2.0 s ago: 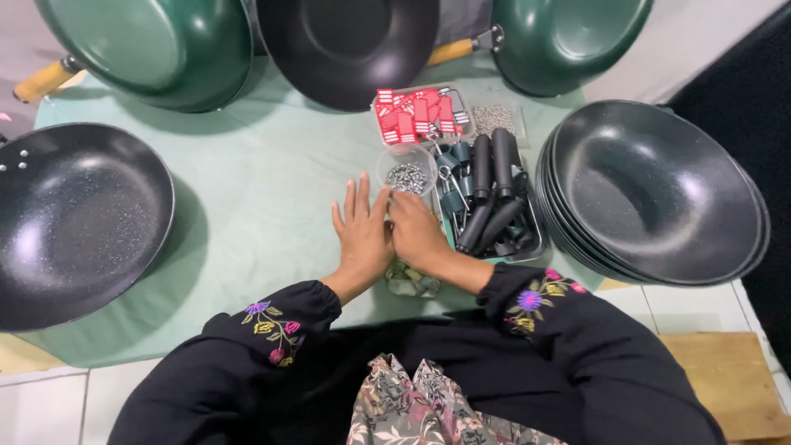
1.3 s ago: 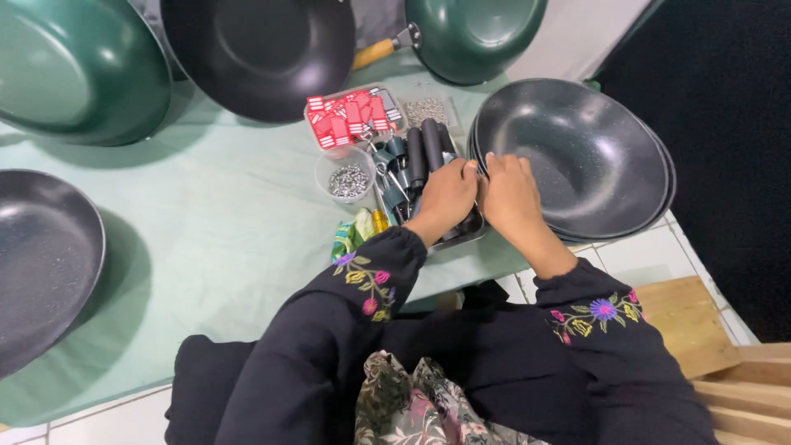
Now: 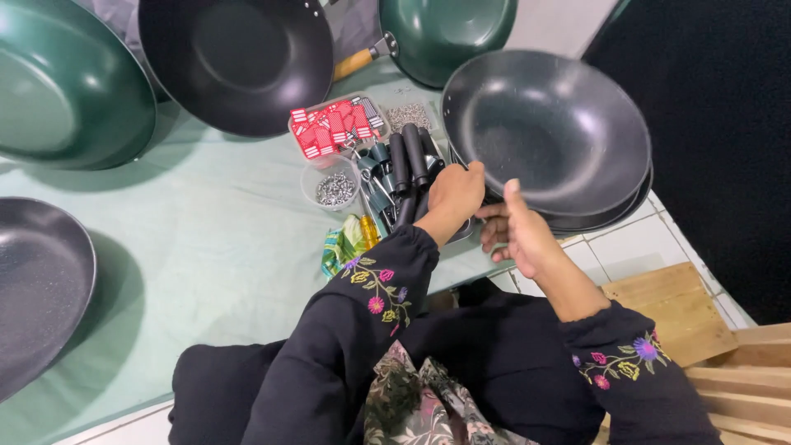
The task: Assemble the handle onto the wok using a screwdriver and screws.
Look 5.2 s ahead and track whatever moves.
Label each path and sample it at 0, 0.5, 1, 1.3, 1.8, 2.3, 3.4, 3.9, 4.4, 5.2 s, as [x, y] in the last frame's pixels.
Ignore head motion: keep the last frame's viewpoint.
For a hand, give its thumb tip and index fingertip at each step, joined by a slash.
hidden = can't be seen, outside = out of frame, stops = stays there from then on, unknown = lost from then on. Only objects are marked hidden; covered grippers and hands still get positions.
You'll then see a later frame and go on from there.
green wok with black interior, no handle: [546, 133] [441, 79] [220, 131] [124, 161] [45, 187] [78, 190] [177, 219] [156, 214] [141, 218] [174, 224]
left hand: [475, 164]/[469, 186] [406, 175]/[413, 195] [273, 237]/[279, 229] [212, 264]/[220, 244] [139, 286]/[88, 274] [150, 279]/[55, 243] [232, 265]/[256, 272] [211, 246]/[220, 239] [216, 252]/[201, 249] [225, 275]/[228, 278]
right hand: [514, 181]/[476, 215] [451, 181]/[434, 193] [310, 227]/[304, 247] [241, 251]/[260, 276] [218, 275]/[218, 278] [122, 255]/[135, 203] [246, 247]/[248, 249] [267, 234]/[274, 230] [378, 190]/[375, 189] [363, 221]/[362, 219]

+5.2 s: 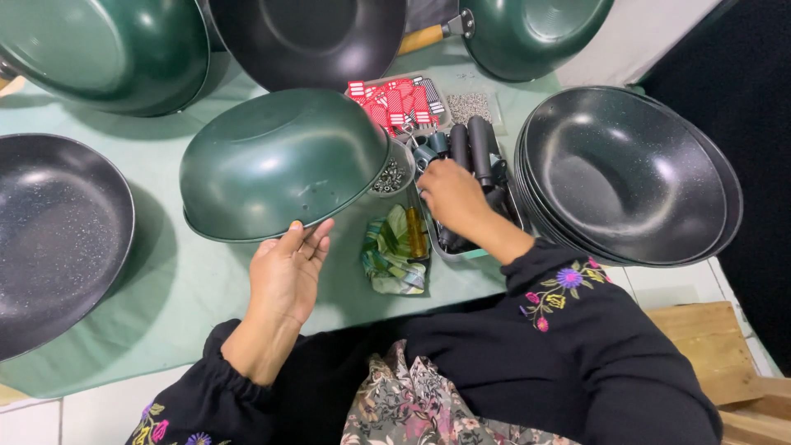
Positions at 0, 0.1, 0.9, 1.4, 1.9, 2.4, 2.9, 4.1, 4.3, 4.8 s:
green wok with black interior, no handle: [284, 164] [284, 165] [281, 164] [283, 163] [282, 162] [268, 153] [267, 155] [274, 165] stops
shiny metal handle bracket: hidden hidden hidden hidden hidden [448, 136] [318, 187] [344, 160] [340, 159] [330, 160]
left hand: [299, 226]/[302, 229] [297, 228]/[298, 235] [295, 229]/[289, 240] [296, 227]/[296, 235] [305, 226]/[306, 226] [288, 200]/[282, 199] [304, 197]/[304, 199] [299, 224]/[315, 227] [296, 224]/[314, 226] [299, 229]/[312, 230]
right hand: [424, 194]/[423, 191] [422, 202]/[421, 198] [484, 142]/[484, 143] [487, 141]/[488, 140] [496, 146]/[497, 132] [447, 159]/[436, 124] [334, 203]/[322, 208] [348, 159]/[352, 164] [344, 157]/[348, 163] [334, 162]/[334, 173]

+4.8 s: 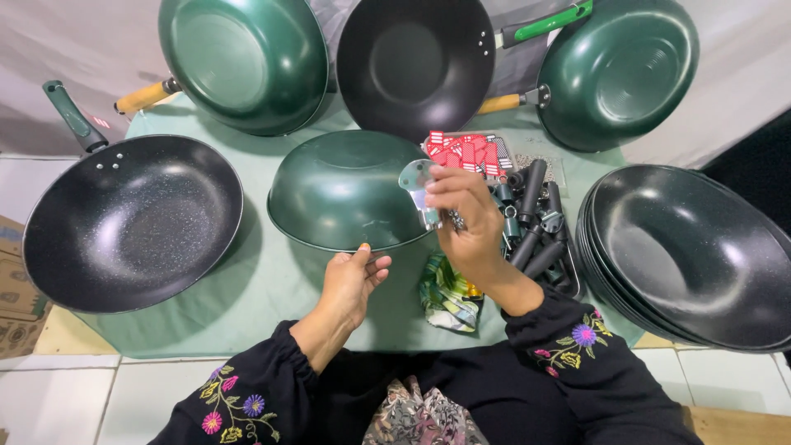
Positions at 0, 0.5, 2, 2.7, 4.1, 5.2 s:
shiny metal handle bracket: [421, 190] [439, 188] [404, 201] [418, 201] [432, 187] [375, 238]
right hand: [425, 192]/[423, 201] [424, 199]/[441, 182] [417, 205]/[409, 218] [422, 207]/[426, 180] [443, 181]/[453, 159] [374, 260]/[367, 259]

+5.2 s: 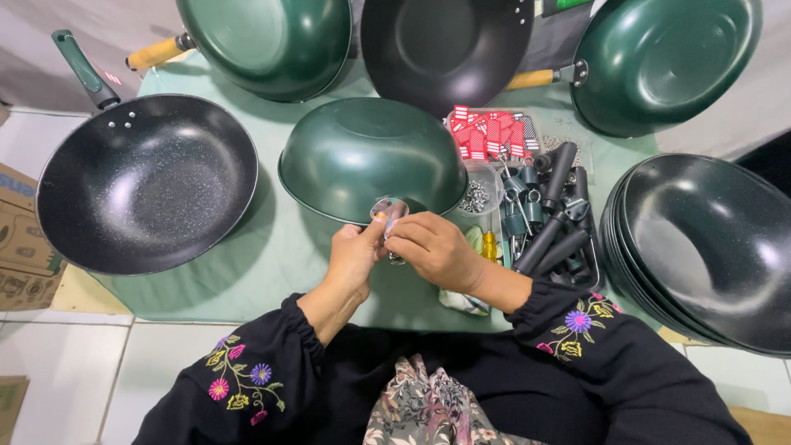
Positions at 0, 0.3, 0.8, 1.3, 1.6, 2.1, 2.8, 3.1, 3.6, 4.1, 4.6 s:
shiny metal handle bracket: [392, 219] [390, 219] [391, 219] [396, 217] [420, 191] [395, 219] stops
right hand: [391, 243]/[385, 241] [394, 248]/[386, 243] [395, 253]/[387, 241] [401, 249]/[394, 237] [421, 221]/[420, 207] [398, 249]/[394, 241] [399, 248]/[392, 240] [398, 249]/[392, 240] [395, 249]/[393, 240] [438, 212]/[433, 196] [393, 261]/[395, 236]

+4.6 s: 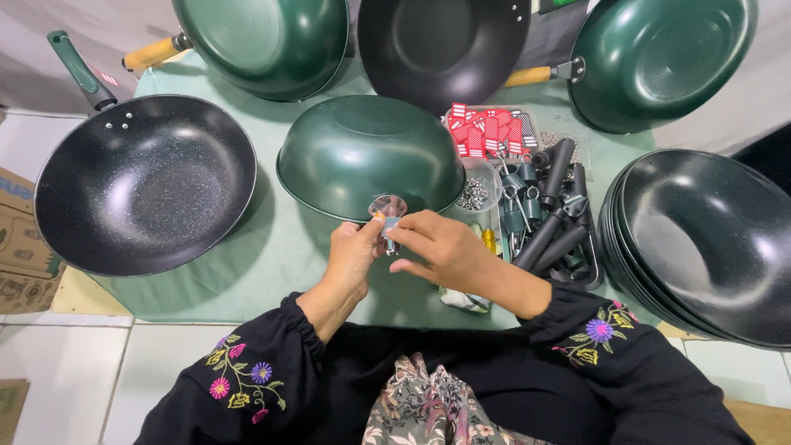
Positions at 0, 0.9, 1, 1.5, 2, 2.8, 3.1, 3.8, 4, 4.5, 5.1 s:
shiny metal handle bracket: [389, 218] [389, 212] [393, 207] [419, 182] [391, 212] [390, 215] [391, 216] [390, 217] [391, 217] [420, 183] [391, 214]
right hand: [389, 260]/[390, 235] [396, 241]/[387, 230] [401, 235]/[389, 220] [432, 206]/[426, 188] [397, 239]/[389, 228] [391, 247]/[387, 235] [389, 248]/[385, 236] [391, 248]/[387, 235] [392, 245]/[389, 234] [425, 208]/[426, 191] [394, 241]/[389, 232]

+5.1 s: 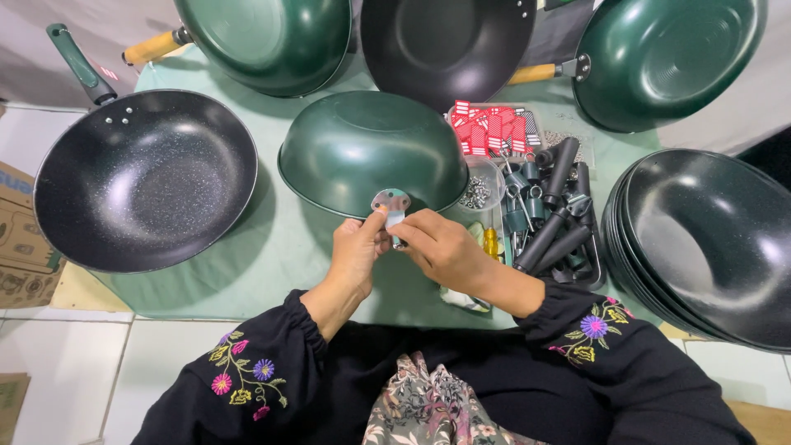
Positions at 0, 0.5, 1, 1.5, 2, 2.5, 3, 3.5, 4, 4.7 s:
shiny metal handle bracket: [393, 211] [393, 214] [393, 214] [417, 186] [396, 209] [392, 214] [390, 216] [391, 216] [392, 215] [410, 197]
right hand: [396, 238]/[392, 230] [394, 243]/[390, 232] [393, 242]/[391, 233] [417, 213]/[415, 199] [398, 237]/[393, 227] [394, 243]/[390, 234] [393, 245]/[389, 235] [393, 245]/[389, 235] [393, 245]/[387, 233] [411, 224]/[409, 208]

